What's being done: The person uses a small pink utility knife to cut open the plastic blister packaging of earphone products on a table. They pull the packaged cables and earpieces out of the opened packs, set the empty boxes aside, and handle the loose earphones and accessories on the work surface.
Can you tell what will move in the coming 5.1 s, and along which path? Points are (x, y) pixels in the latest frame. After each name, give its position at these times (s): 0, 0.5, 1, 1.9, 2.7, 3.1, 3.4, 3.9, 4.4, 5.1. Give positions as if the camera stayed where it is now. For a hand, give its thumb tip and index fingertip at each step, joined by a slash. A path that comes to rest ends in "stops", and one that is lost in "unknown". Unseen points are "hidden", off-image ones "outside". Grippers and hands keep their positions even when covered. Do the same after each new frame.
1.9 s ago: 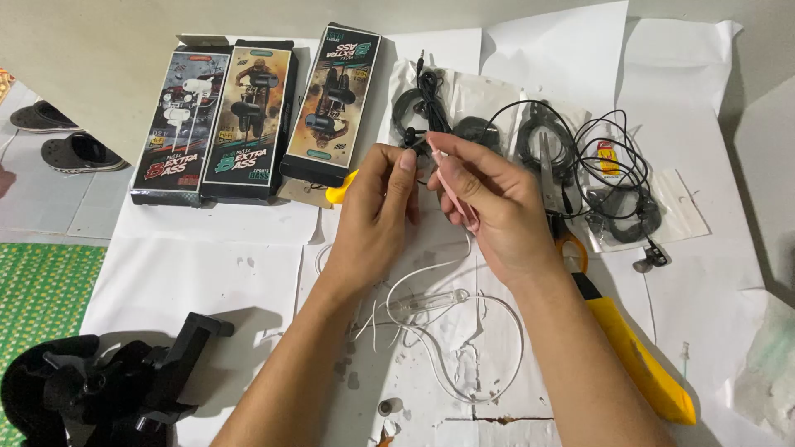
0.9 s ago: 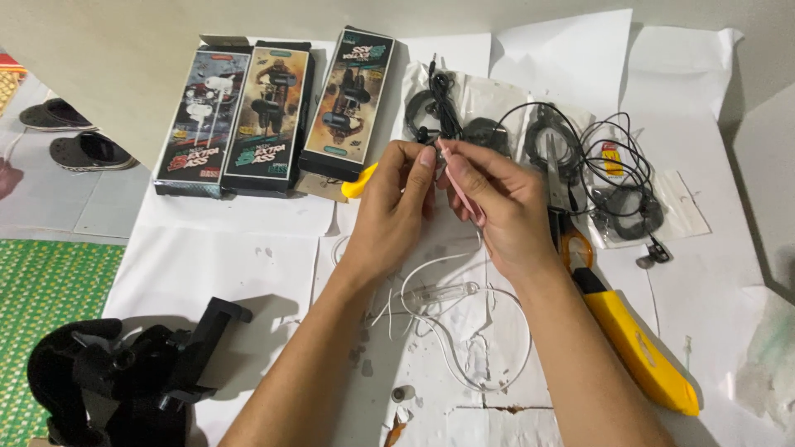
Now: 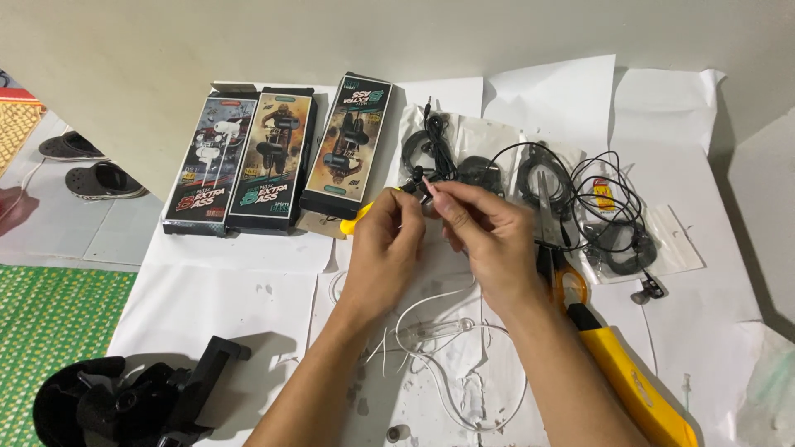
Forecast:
small pink utility knife: (447, 212) (436, 224) (451, 225) (439, 228) (449, 226) (452, 228) (451, 227) (455, 222) (447, 227) (450, 227)
left hand: (416, 202)/(425, 219) (404, 190)/(422, 220) (414, 191)/(429, 201) (406, 195)/(422, 228) (410, 197)/(426, 215) (421, 198)/(431, 202) (425, 204)/(430, 201) (426, 206)/(426, 198) (426, 204)/(410, 178) (427, 200)/(438, 199)
right hand: (442, 200)/(437, 189) (426, 216)/(420, 200) (444, 202)/(435, 189) (429, 218)/(423, 201) (445, 206)/(436, 187) (444, 202)/(436, 187) (441, 202)/(436, 189) (448, 194)/(443, 186) (436, 203)/(430, 185) (442, 202)/(436, 191)

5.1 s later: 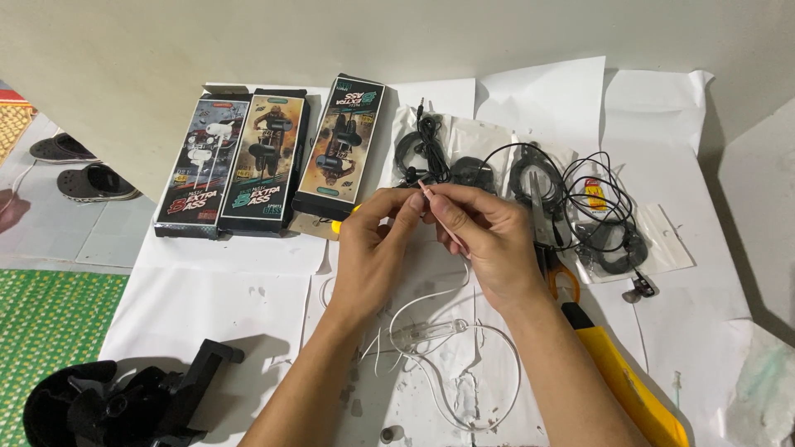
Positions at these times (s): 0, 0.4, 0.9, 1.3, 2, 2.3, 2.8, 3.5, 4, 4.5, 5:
left hand: (422, 199)/(434, 197) (421, 201)/(428, 205) (416, 195)/(420, 187) (426, 201)/(426, 195) (425, 199)/(429, 198) (422, 203)/(419, 194) (417, 195)/(422, 180) (419, 202)/(417, 191) (428, 203)/(424, 199) (417, 196)/(419, 188) (427, 202)/(424, 193)

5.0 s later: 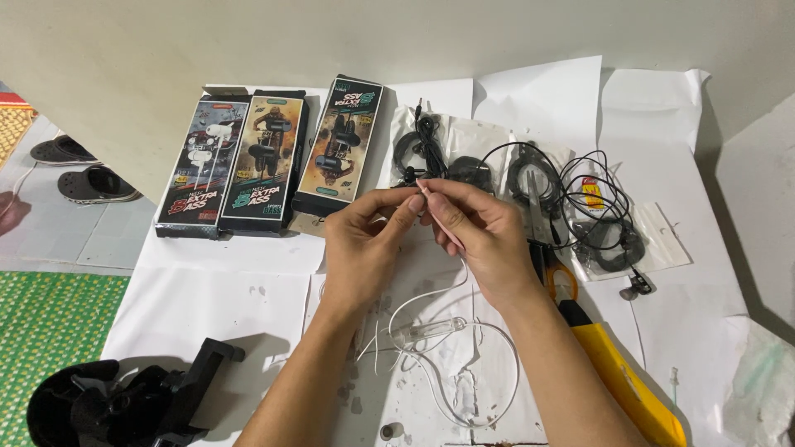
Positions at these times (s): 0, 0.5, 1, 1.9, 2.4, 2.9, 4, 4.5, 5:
earphone box with white earbuds picture: (204, 163) (204, 163) (204, 163) (204, 163) (220, 158) (238, 147) (213, 137) (187, 124) (222, 161)
left hand: (426, 201)/(422, 192) (426, 203)/(423, 193) (422, 200)/(418, 199) (312, 160)/(310, 152) (244, 193)/(184, 168) (249, 185)/(231, 164) (176, 170)/(164, 165) (144, 168)/(158, 166) (215, 178)/(182, 185)
right hand: (434, 198)/(426, 181) (436, 195)/(428, 178) (434, 196)/(427, 181) (435, 201)/(427, 187) (429, 211)/(418, 195) (431, 206)/(421, 190) (434, 212)/(419, 201) (430, 211)/(418, 199) (419, 220)/(408, 206)

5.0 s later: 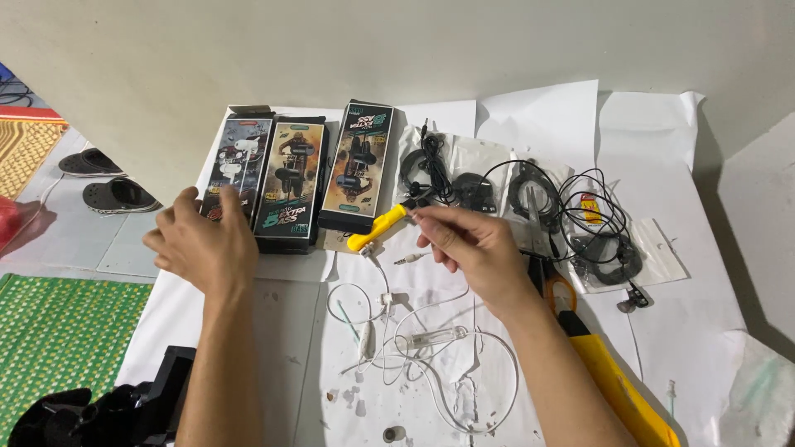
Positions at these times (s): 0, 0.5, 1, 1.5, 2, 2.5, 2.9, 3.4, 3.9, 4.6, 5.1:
small pink utility knife: (437, 238) (430, 245) (428, 253) (454, 258) stops
earphone box with white earbuds picture: (237, 171) (241, 168) (228, 161) (237, 160) (312, 178) (413, 242) (419, 279) (478, 271) (483, 225) (448, 206) (442, 253)
bundled black earphones: (435, 164) (435, 164) (435, 164) (431, 172) (478, 109) (617, 67) (585, 181) (609, 172) (658, 148) (577, 169) (588, 172)
left hand: (230, 187)/(198, 194) (263, 184)/(200, 183) (243, 182)/(193, 179) (240, 174)/(233, 179) (330, 218)/(349, 176) (382, 310)/(405, 274) (388, 352)/(445, 269) (453, 327)/(470, 242) (480, 270)/(433, 193) (464, 257)/(403, 188) (448, 277)/(476, 242)
right hand: (427, 230)/(416, 217) (407, 237)/(399, 225) (413, 242)/(416, 223) (430, 192)/(446, 159) (496, 127)/(501, 108) (662, 118)/(691, 27) (615, 165)/(596, 143) (628, 147)/(618, 120) (655, 126)/(658, 99) (523, 207)/(515, 148) (521, 217)/(537, 185)

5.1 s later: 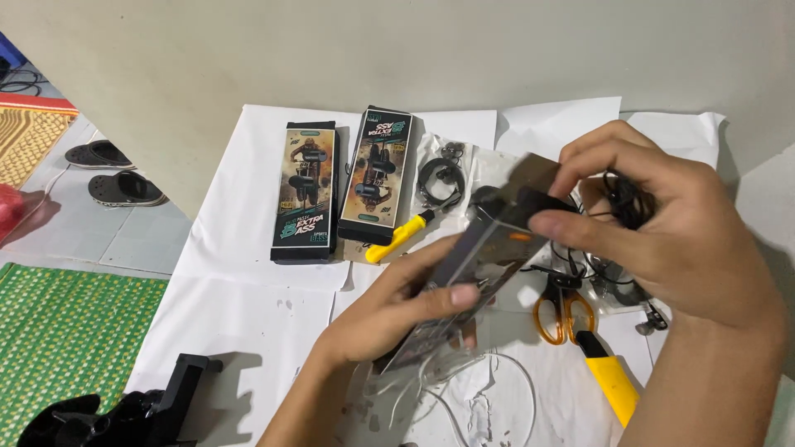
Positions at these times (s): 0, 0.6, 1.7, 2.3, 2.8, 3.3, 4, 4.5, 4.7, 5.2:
earphone box with white earbuds picture: (466, 273) (425, 310) (426, 309) (420, 300) (417, 304) (416, 314) (421, 316) (445, 348) (447, 358) (447, 357)
bundled black earphones: (625, 202) (536, 211) (533, 209) (543, 204) (539, 220) (534, 211) (526, 196) (635, 204) (667, 223) (571, 241)
left hand: (469, 296)/(494, 258) (431, 275)/(451, 204) (443, 253)/(402, 236) (439, 245)/(415, 208) (434, 238)/(413, 228) (434, 256)/(430, 253) (439, 260)/(439, 250) (466, 278)/(464, 252) (478, 296)/(482, 269) (483, 302)/(483, 284)
right hand: (543, 237)/(561, 206) (468, 238)/(476, 223) (464, 225)/(470, 210) (477, 217)/(471, 186) (465, 249)/(461, 228) (461, 244)/(460, 202) (464, 195)/(462, 180) (597, 134)/(588, 117) (730, 123)/(677, 115) (559, 158)/(503, 186)

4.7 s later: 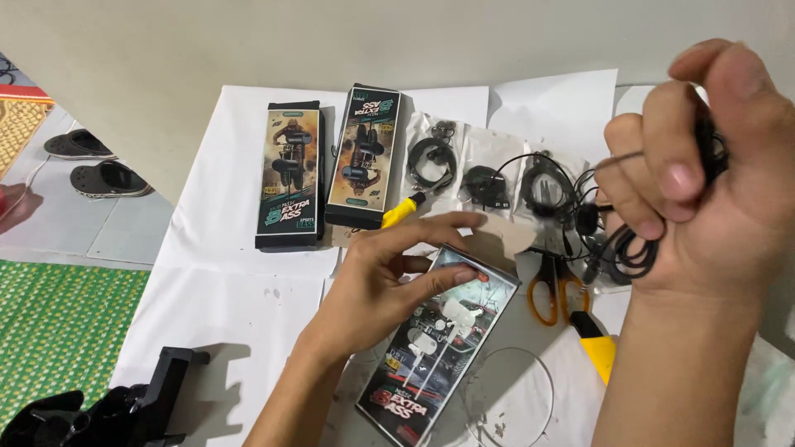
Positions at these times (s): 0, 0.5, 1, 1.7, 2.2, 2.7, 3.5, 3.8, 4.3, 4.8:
earphone box with white earbuds picture: (439, 344) (438, 344) (439, 355) (432, 362) (441, 349) (420, 312) (412, 302) (406, 293) (410, 307) (407, 309)
bundled black earphones: (671, 192) (566, 217) (530, 194) (549, 220) (508, 232) (463, 193) (433, 190) (424, 186) (429, 193) (434, 198)
left hand: (470, 278)/(473, 251) (474, 284)/(474, 265) (489, 304)/(491, 288) (487, 309)/(494, 291) (477, 291)/(478, 270) (450, 242)/(447, 226) (433, 223)/(429, 203) (424, 215)/(420, 197) (432, 230)/(431, 211) (433, 231)/(432, 213)
right hand: (747, 74)/(684, 70) (552, 125)/(491, 159) (469, 152)/(450, 145) (527, 119)/(507, 112) (530, 114)/(498, 109) (456, 152)/(459, 84) (440, 192)/(417, 175) (433, 190)/(417, 172) (439, 202)/(442, 192) (453, 226)/(454, 219)

